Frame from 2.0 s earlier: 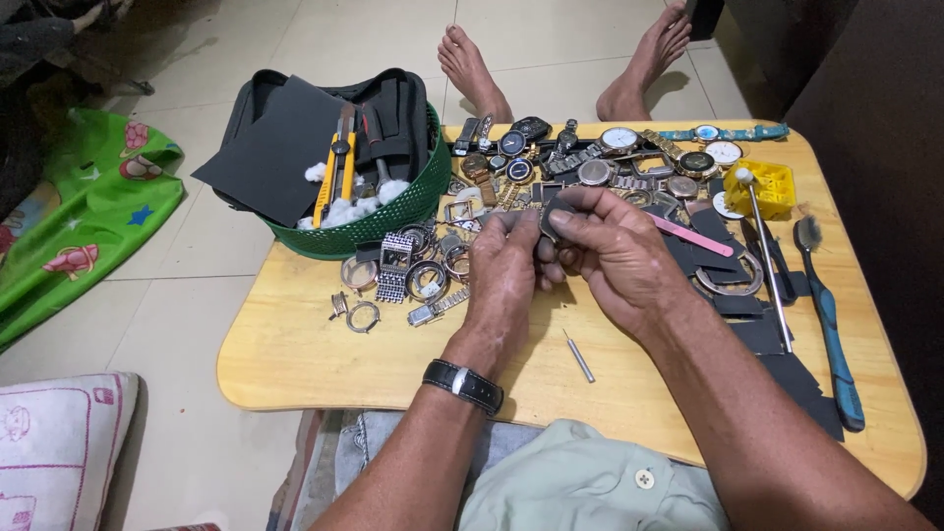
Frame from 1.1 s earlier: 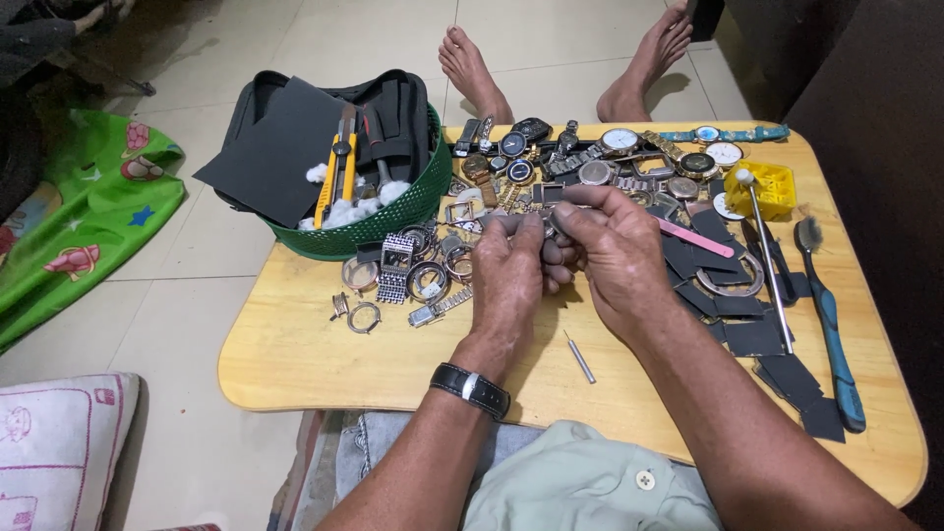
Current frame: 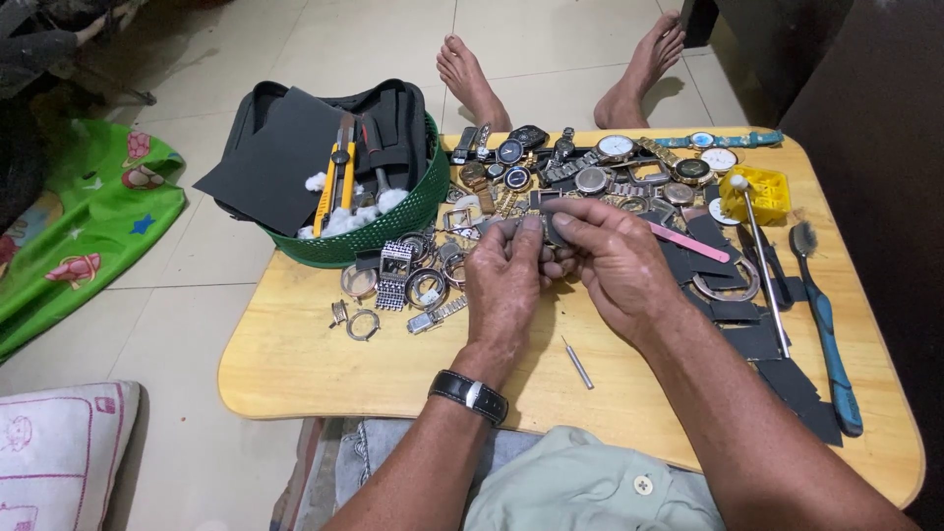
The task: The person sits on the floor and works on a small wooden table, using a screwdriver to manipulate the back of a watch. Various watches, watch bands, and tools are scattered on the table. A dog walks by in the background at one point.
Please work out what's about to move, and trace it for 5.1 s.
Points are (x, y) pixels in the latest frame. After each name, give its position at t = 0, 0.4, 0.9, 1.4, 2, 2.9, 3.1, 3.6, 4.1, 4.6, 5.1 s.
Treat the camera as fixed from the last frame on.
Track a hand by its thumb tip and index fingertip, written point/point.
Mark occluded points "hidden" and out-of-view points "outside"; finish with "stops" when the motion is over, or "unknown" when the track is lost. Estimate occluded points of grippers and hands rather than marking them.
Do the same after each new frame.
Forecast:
silver metal watch case: (544, 233) (542, 232) (554, 238) (554, 237) (541, 236) (538, 240) (538, 242) (546, 239) (555, 250) (548, 251) (549, 237)

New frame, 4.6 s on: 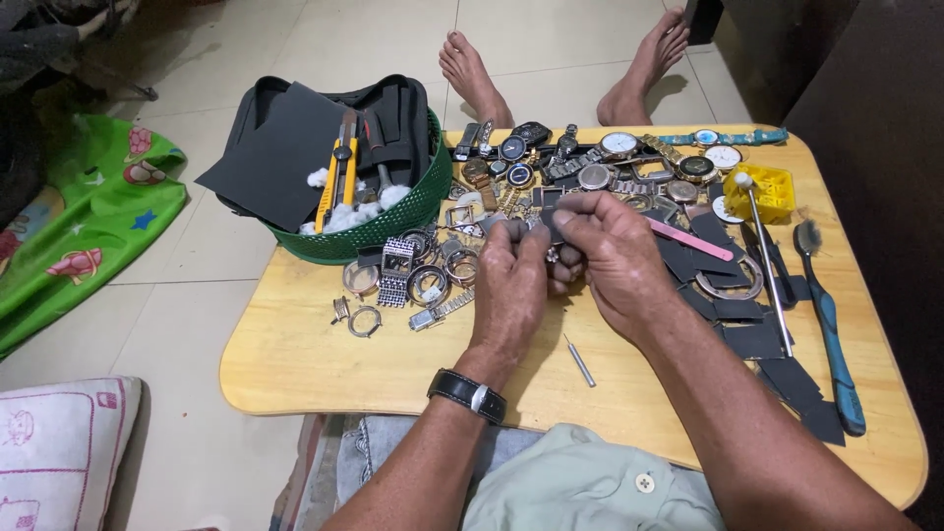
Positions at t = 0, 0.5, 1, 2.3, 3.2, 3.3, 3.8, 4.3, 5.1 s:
silver metal watch case: (550, 248) (551, 233) (558, 230) (554, 235) (557, 229) (558, 226) (541, 228) stops
small dark sandpaper piece: (552, 221) (554, 219) (568, 214) (559, 221) (563, 214) (567, 206) (550, 220) (542, 218) (550, 221)
left hand: (539, 229)/(543, 240) (534, 224)/(554, 235) (555, 232)/(570, 234) (536, 227)/(548, 231) (543, 226)/(558, 227) (550, 229)/(563, 231) (526, 225)/(533, 224) (527, 221)/(539, 224) (532, 228)/(542, 224)
right hand: (562, 213)/(563, 205) (556, 210)/(559, 190) (572, 201)/(580, 186) (561, 209)/(568, 199) (568, 202)/(572, 186) (572, 194)/(578, 179) (552, 212)/(552, 196) (544, 212)/(551, 204) (552, 211)/(565, 197)

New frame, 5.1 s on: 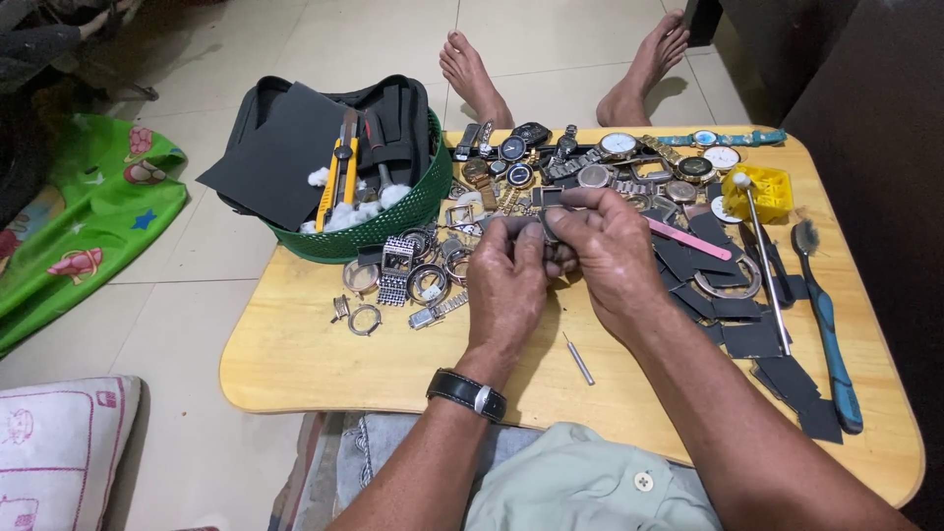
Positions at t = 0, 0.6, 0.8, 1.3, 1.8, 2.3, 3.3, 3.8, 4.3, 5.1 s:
left hand: (532, 229)/(542, 226) (545, 241)/(551, 230) (548, 241)/(552, 231) (526, 226)/(535, 225) (522, 220)/(526, 221) (545, 225)/(541, 227) (532, 226)/(508, 199) (537, 223)/(543, 234) (519, 225)/(536, 222) (541, 240)/(557, 234)

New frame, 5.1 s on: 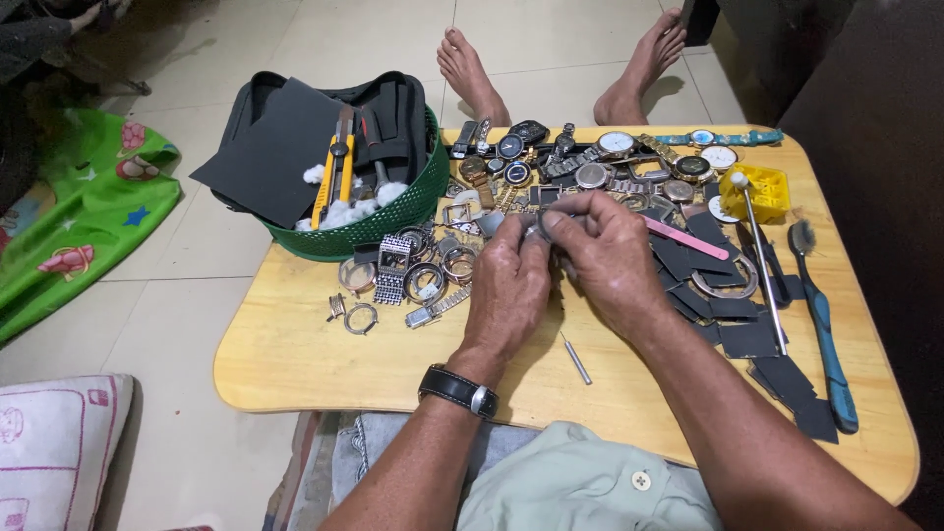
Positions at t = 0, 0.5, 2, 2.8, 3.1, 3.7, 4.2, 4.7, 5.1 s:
left hand: (540, 237)/(555, 231) (541, 242)/(551, 224) (537, 232)/(548, 242) (523, 229)/(544, 240) (530, 230)/(549, 243) (528, 230)/(547, 241) (535, 234)/(555, 248) (520, 225)/(540, 239) (529, 230)/(553, 242)
right hand: (551, 215)/(556, 206) (563, 217)/(570, 198) (554, 224)/(552, 215) (552, 224)/(552, 216) (554, 226)/(553, 216) (570, 208)/(573, 199) (562, 208)/(574, 201) (555, 215)/(565, 206) (552, 207)/(562, 211)

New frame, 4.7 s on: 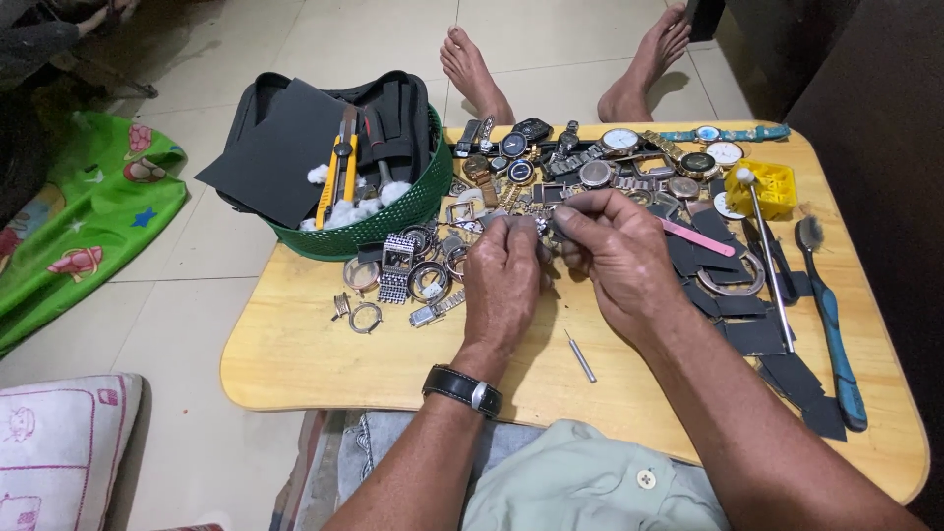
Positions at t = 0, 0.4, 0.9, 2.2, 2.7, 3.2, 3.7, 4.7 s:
silver metal watch case: (543, 226) (543, 225) (546, 226) (543, 247) (539, 243) (538, 240) (547, 238) (545, 236)
left hand: (521, 221)/(542, 236) (530, 227)/(555, 239) (532, 226)/(555, 240) (549, 259)/(527, 199) (549, 253)/(527, 197) (546, 246)/(538, 222) (561, 262)/(557, 249) (569, 244)/(554, 237)
right hand: (557, 212)/(566, 203) (553, 203)/(564, 208) (557, 200)/(565, 208) (555, 220)/(560, 220) (564, 225)/(567, 226) (564, 215)/(571, 219) (565, 213)/(573, 215) (584, 201)/(591, 205)

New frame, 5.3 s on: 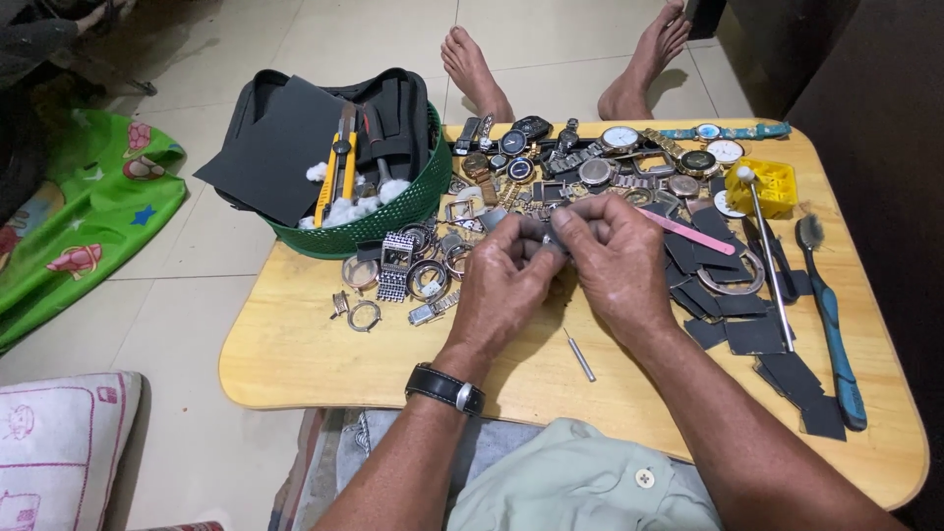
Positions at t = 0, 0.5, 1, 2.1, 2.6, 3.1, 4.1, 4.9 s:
left hand: (556, 251)/(555, 241) (541, 231)/(557, 243) (542, 231)/(553, 249) (544, 225)/(551, 237) stops

